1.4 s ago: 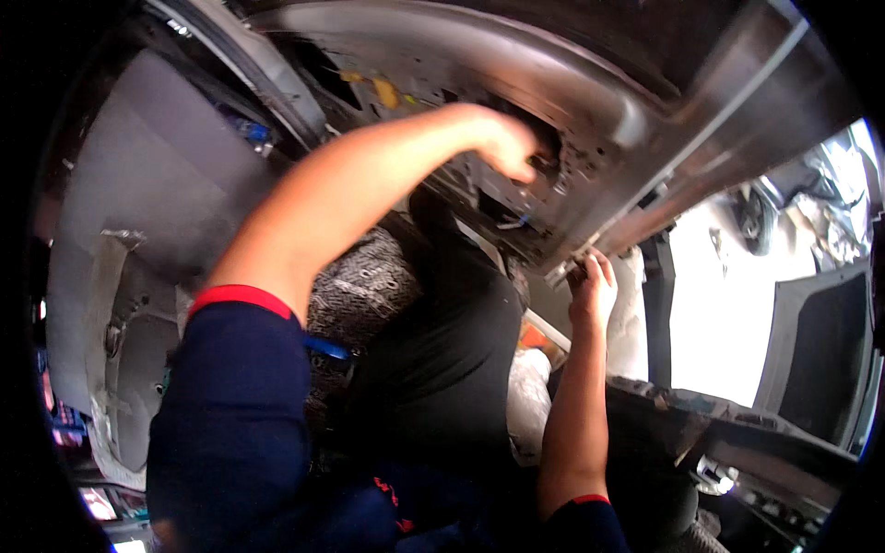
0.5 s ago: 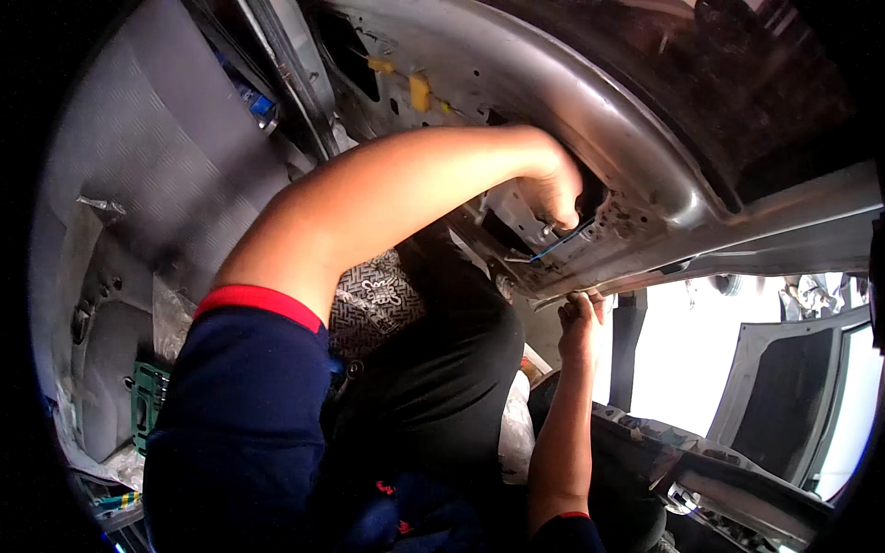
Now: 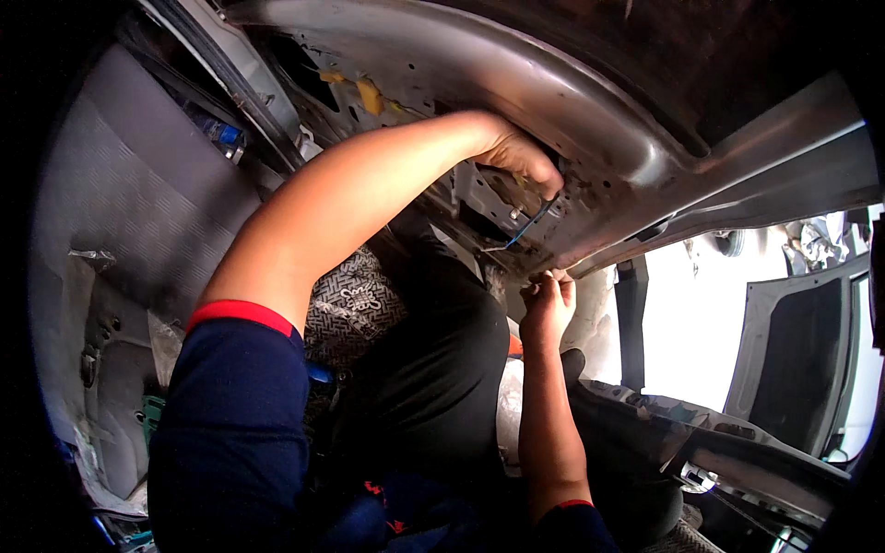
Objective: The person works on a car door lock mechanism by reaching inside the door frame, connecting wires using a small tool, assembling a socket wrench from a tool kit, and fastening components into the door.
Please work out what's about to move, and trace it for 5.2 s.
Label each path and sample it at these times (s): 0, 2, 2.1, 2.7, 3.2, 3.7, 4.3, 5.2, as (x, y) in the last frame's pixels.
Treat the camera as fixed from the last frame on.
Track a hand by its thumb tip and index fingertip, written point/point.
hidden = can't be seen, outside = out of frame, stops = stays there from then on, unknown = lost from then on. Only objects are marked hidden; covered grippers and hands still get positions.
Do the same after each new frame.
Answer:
silver car door: (532, 104) (518, 100) (518, 100) (521, 110) (476, 85) (474, 79) (481, 73) (463, 64)
brass door lock mechanism with wires: (539, 196) (561, 189) (559, 187) (513, 166) (465, 155) (475, 147) (516, 161) (507, 144)
left hand: (550, 199)/(540, 204) (538, 210)/(525, 182) (538, 210)/(526, 180) (525, 195)/(520, 164) (484, 173)/(466, 143) (490, 168)/(486, 143) (494, 171)/(496, 151) (449, 143)/(461, 130)
right hand: (549, 274)/(553, 272) (597, 252)/(594, 257) (605, 253)/(609, 257) (568, 222)/(621, 217) (541, 215)/(568, 205) (500, 253)/(503, 244) (459, 205)/(467, 189) (517, 244)/(520, 221)

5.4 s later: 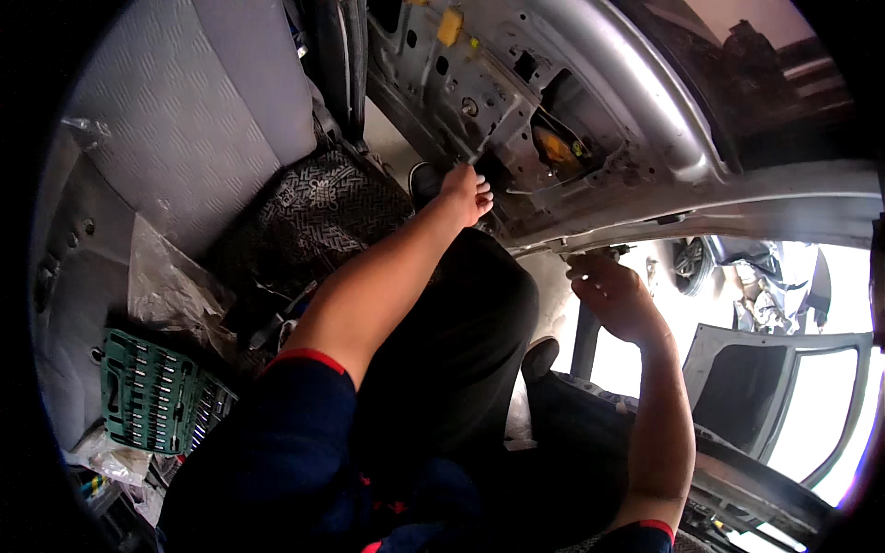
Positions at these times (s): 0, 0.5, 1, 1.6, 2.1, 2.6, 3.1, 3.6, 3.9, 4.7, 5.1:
brass door lock mechanism with wires: (557, 149) (561, 164) (556, 165) (556, 158) (557, 162) (537, 156) (540, 132) (544, 127) (551, 135) stops
left hand: (479, 163)/(491, 171) (494, 151)/(509, 144) (490, 161)/(516, 157) (486, 154)/(510, 146) (480, 153)/(513, 145) (472, 155)/(503, 141) (477, 152)/(505, 141) (481, 149)/(502, 136) (479, 149)/(512, 131) (485, 144)/(510, 135) (487, 146)/(503, 142)
right hand: (580, 279)/(577, 260) (630, 299)/(624, 287) (621, 318)/(616, 306) (620, 318)/(615, 305) (602, 293)/(596, 278) (527, 177)/(554, 145) (514, 137)/(517, 144) (542, 118)/(539, 113) (545, 127)/(545, 124) (554, 149)/(568, 145) (555, 143)/(569, 143)

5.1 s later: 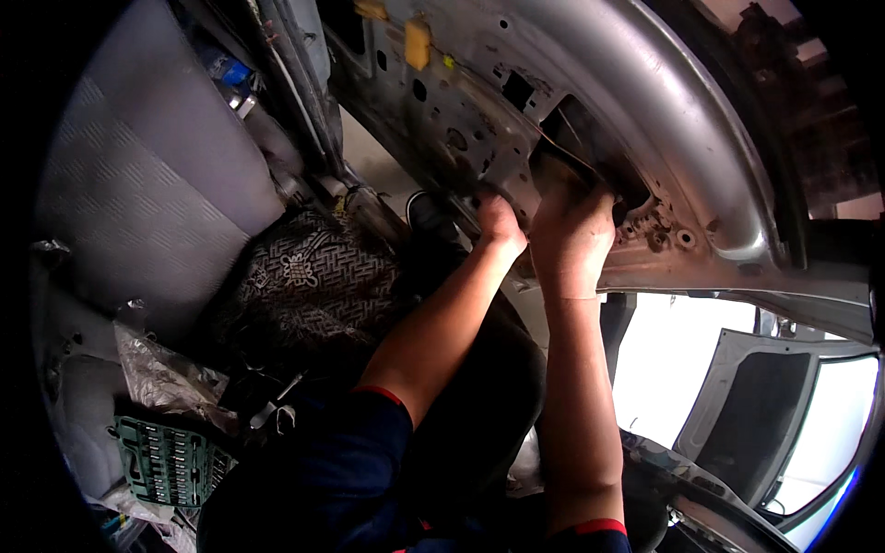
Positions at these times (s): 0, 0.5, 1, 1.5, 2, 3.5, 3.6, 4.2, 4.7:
metal linkage rod with yellow foam: (418, 44) (417, 41) (405, 31) (407, 37) (403, 40) (392, 56) (389, 55) (384, 107) (406, 137)
left hand: (485, 177)/(504, 168) (425, 59)/(435, 76) (427, 46)/(423, 56) (441, 58)/(435, 64) (448, 64)/(449, 65) (476, 222)/(480, 233) (464, 175)/(504, 181) (453, 196)/(458, 202) (463, 195)/(466, 203)
right hand: (562, 186)/(579, 182) (546, 194)/(564, 182) (534, 196)/(552, 188) (531, 199)/(552, 187) (531, 197)/(546, 190) (545, 216)/(577, 175) (551, 219)/(579, 175) (559, 187)/(569, 173) (557, 191)/(563, 172)

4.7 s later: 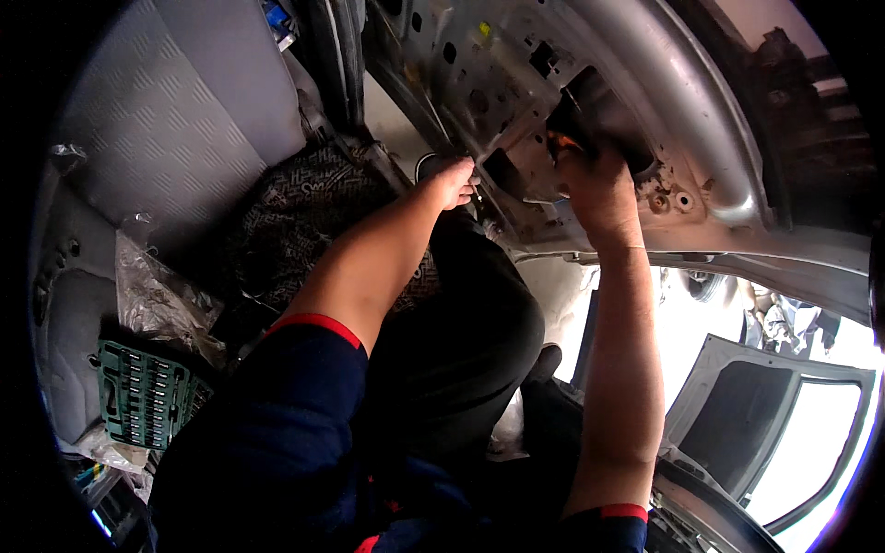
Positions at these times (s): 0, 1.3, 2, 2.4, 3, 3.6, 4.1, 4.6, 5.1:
brass door lock mechanism with wires: (564, 144) (565, 143) (576, 139) (584, 144) (569, 154) (573, 153) (588, 149) (589, 144) (581, 138)
metal linkage rod with yellow foam: (426, 100) (414, 93) (404, 84) stops
left hand: (474, 159)/(475, 169) (464, 176)/(466, 185) (497, 155)/(508, 165) (489, 137)/(533, 146) (484, 136)/(536, 142) (484, 133)/(536, 139) (475, 135)/(518, 119) (473, 130)/(521, 117) (471, 126)/(514, 114)
right hand: (568, 154)/(575, 141) (563, 154)/(570, 140) (578, 145)/(580, 151) (606, 142)/(608, 137) (578, 146)/(598, 150) (569, 140)/(572, 119) (594, 137)/(594, 121) (597, 129)/(602, 108) (595, 128)/(599, 112)

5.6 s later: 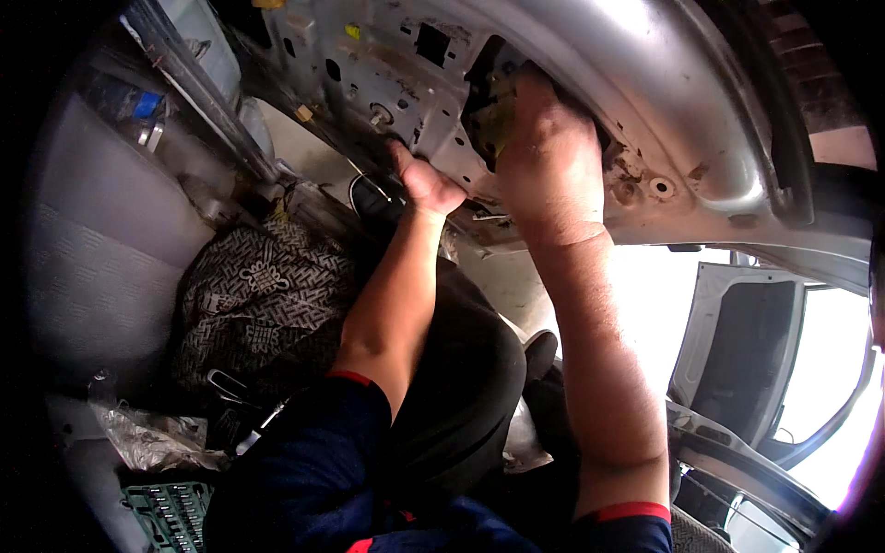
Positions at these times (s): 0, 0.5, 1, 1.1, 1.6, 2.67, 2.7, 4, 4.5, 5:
brass door lock mechanism with wires: (498, 113) (489, 108) (508, 135) (537, 145) (527, 144) (545, 145) (547, 145) (564, 146) (556, 152) (528, 153)
left hand: (386, 135)/(435, 103) (395, 142)/(442, 116) (427, 159)/(462, 148) (436, 155)/(466, 149) (464, 155)/(494, 147) (465, 152)/(494, 149) (466, 153)/(493, 150) (470, 157)/(495, 152) (464, 159)/(486, 150) (463, 188)/(470, 187)
right hand: (526, 116)/(515, 95) (498, 129)/(485, 112) (520, 134)/(505, 112) (547, 146)/(539, 126) (542, 152)/(544, 137) (544, 139)/(520, 116) (544, 141)/(520, 118) (605, 183)/(588, 165) (686, 219)/(676, 195) (678, 255)/(650, 266)

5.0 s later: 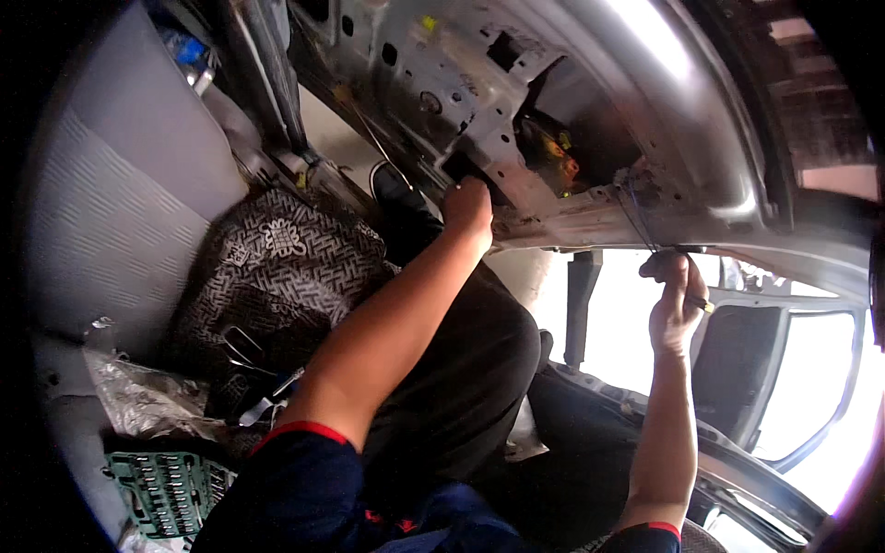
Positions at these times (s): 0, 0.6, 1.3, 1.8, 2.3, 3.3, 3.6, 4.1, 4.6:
silver car door: (574, 58) (574, 58) (574, 58) (574, 58) (580, 77) (557, 53) (559, 60) (554, 43) (589, 69)
brass door lock mechanism with wires: (556, 155) (578, 175) (568, 177) (589, 187) (567, 176) (519, 168) (518, 171) (525, 163) (517, 159)
left hand: (483, 182)/(489, 182) (556, 180)/(562, 172) (546, 182)/(542, 174) (556, 201)/(540, 183) (571, 208)/(534, 176) (534, 176)/(524, 157) (535, 174)/(525, 158) (548, 171)/(535, 156) (536, 170)/(529, 155)
right hand: (681, 257)/(654, 267) (660, 243)/(630, 257) (661, 251)/(642, 241) (657, 246)/(643, 240) (641, 267)/(628, 258) (562, 204)/(544, 187) (569, 198)/(551, 183) (600, 248)/(620, 241) (594, 238)/(613, 222)

